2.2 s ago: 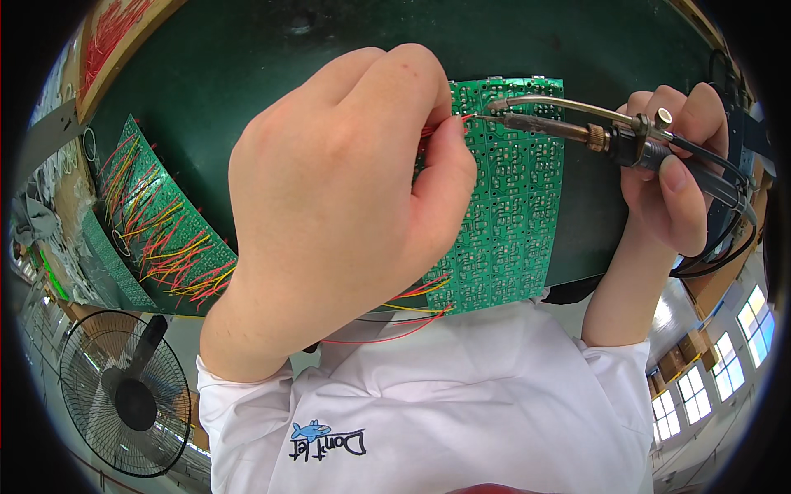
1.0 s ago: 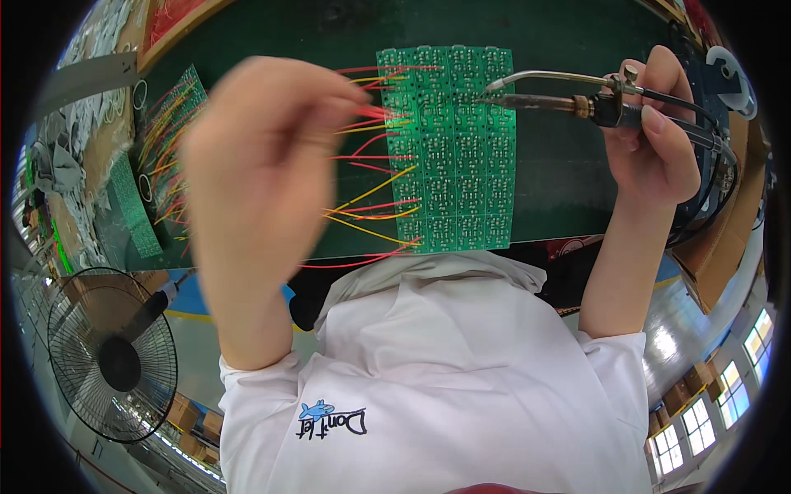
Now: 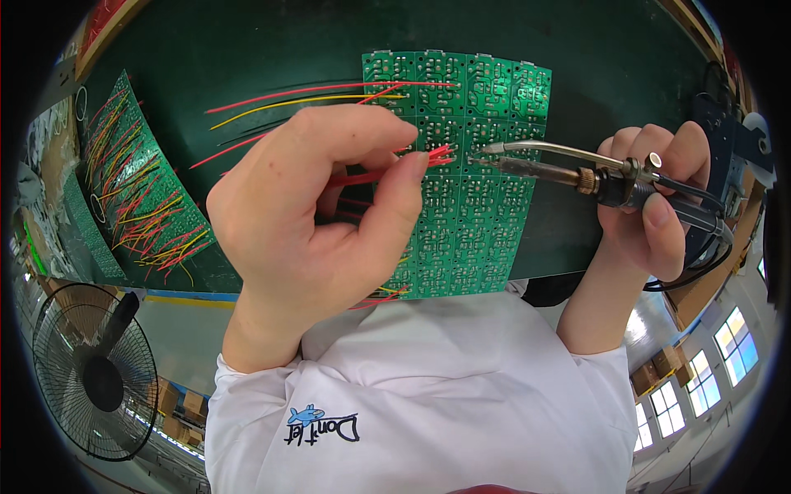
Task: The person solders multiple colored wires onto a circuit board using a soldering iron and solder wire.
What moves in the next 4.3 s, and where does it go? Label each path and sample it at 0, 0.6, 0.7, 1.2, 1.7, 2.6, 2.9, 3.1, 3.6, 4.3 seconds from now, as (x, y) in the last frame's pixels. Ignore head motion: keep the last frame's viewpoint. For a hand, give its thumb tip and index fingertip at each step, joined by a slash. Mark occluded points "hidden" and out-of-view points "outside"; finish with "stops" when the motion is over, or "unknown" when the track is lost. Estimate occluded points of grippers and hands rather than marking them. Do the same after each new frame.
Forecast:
soldering iron with solder feed tube: (613, 186) (599, 188) (599, 188) (596, 184) (615, 185) (615, 148) (625, 140) (634, 145) (620, 217) (586, 202)
bundle of red wires: (402, 167) (402, 166) (402, 166) (402, 164) (402, 163) (417, 142) (459, 142) (434, 162) (383, 203) (378, 205)
left hand: (405, 149)/(395, 127) (406, 153)/(397, 130) (406, 153)/(397, 130) (409, 150)/(397, 135) (410, 151)/(394, 139) (407, 122)/(403, 113) (444, 121)/(445, 107) (410, 81)/(412, 93) (406, 180)/(405, 165) (398, 185)/(342, 128)
right hand: (652, 214)/(667, 185) (637, 211)/(659, 187) (637, 211)/(659, 186) (636, 209)/(658, 184) (654, 210)/(670, 182) (661, 172)/(669, 164) (669, 167)/(674, 162) (675, 173)/(680, 167) (658, 234)/(671, 213) (627, 225)/(644, 204)

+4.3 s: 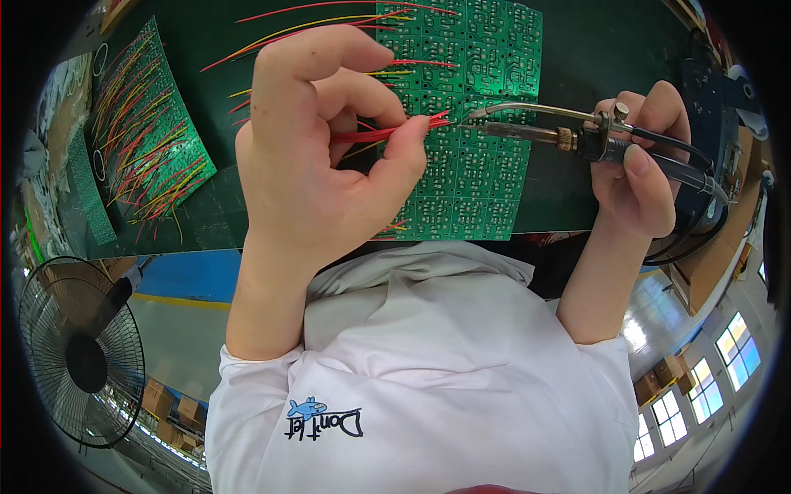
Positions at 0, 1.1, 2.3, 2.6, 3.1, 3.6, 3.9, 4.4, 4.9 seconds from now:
soldering iron with solder feed tube: (592, 143) (596, 145) (584, 146) (584, 144) (599, 150) (602, 156) (596, 154) (589, 152) (602, 143)
bundle of red wires: (389, 132) (397, 138) (418, 141) (417, 144) (420, 149) (415, 131) stops
left hand: (408, 123)/(362, 44) (417, 127)/(384, 81) (418, 124)/(412, 125) (422, 121)/(410, 122) (412, 125)/(406, 121) (418, 125)/(407, 111) (400, 123)/(401, 111) stops
right hand: (634, 157)/(647, 143) (636, 168)/(649, 150) (625, 166)/(643, 144) (627, 164)/(646, 145) (643, 169)/(655, 153) (642, 178)/(656, 153) (637, 180)/(652, 153) (629, 178)/(648, 151) (646, 165)/(655, 143)

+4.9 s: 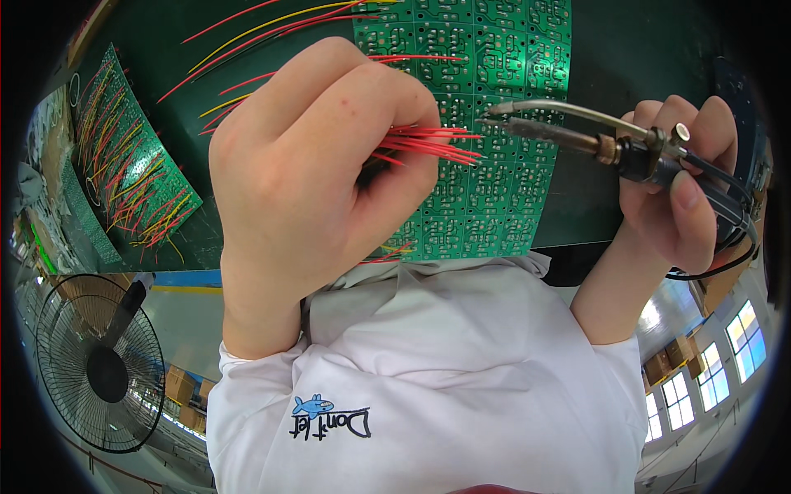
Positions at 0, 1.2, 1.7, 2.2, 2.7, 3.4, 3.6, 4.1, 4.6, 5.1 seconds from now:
soldering iron with solder feed tube: (635, 158) (639, 123) (645, 122) (616, 213) (617, 205) (604, 203) stops
bundle of red wires: (418, 142) (113, 123) (400, 173) (419, 188) (419, 176) stops
left hand: (405, 131)/(401, 119) (144, 99)/(185, 82) (391, 194)/(376, 203) (414, 167)/(400, 168) (412, 162)/(396, 161) (405, 159)/(396, 162) (403, 163)/(398, 164) (405, 165)/(396, 173) (414, 162)/(398, 170) (413, 161)/(402, 170)
right hand: (683, 195)/(693, 165) (687, 155)/(690, 146) (692, 160)/(695, 148) (659, 237)/(675, 210) (656, 239)/(676, 206) (644, 237)/(668, 209) (646, 237)/(669, 209) (650, 241)/(671, 208) (647, 242)/(670, 211) (642, 237)/(668, 211)

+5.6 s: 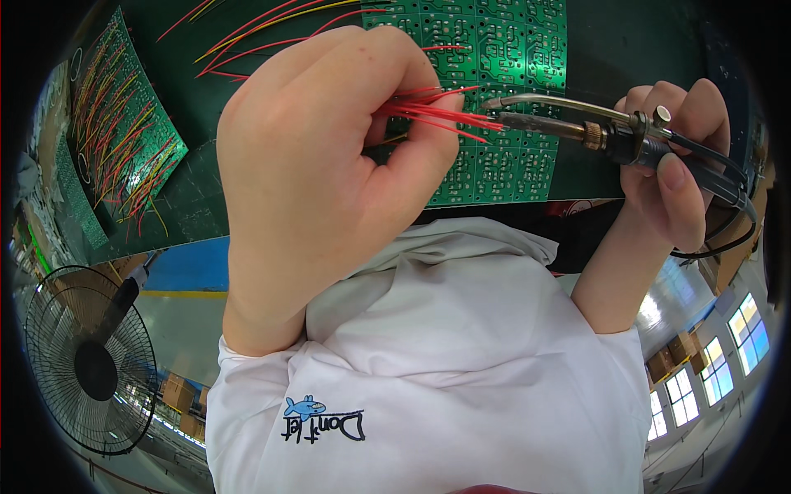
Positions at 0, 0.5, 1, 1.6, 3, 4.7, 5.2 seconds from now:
soldering iron with solder feed tube: (622, 143) (629, 147) (629, 148) (626, 151) (651, 128) (645, 129) (656, 120)
bundle of red wires: (425, 112) (423, 140) (417, 144) (421, 152) (444, 84) hidden (447, 59)
green circuit board panel: (476, 83) (476, 83) (476, 83) (476, 83) (476, 83) (476, 83) (507, 58)
left hand: (423, 97)/(411, 99) (430, 110)/(409, 110) (430, 105)/(409, 104) (431, 116)/(416, 116) (456, 71)/(445, 61) unknown
right hand: (667, 170)/(682, 149) (674, 180)/(686, 152) (677, 185)/(689, 151) (668, 186)/(682, 151) (695, 162)/(701, 147) (692, 165)/(698, 155) (698, 161)/(704, 158)

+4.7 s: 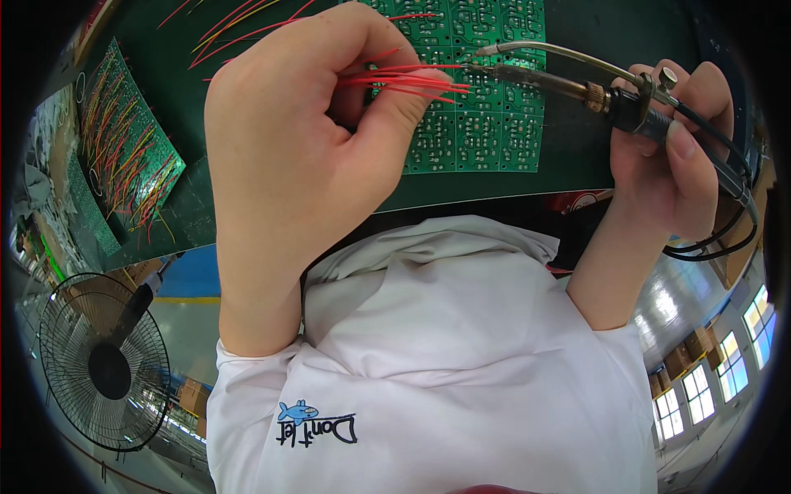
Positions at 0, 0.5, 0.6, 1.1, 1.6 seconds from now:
soldering iron with solder feed tube: (624, 110) (637, 99) (648, 97) (649, 99) (655, 125)
bundle of red wires: hidden (402, 63) (405, 54) (347, 31) (333, 152)
green circuit board panel: (455, 63) (460, 53) (464, 44) (452, 51) (438, 60)
right hand: (679, 143)/(688, 133) (688, 139)/(696, 136) (694, 142)/(700, 140) (694, 141)/(701, 139) (698, 170)/(703, 155)

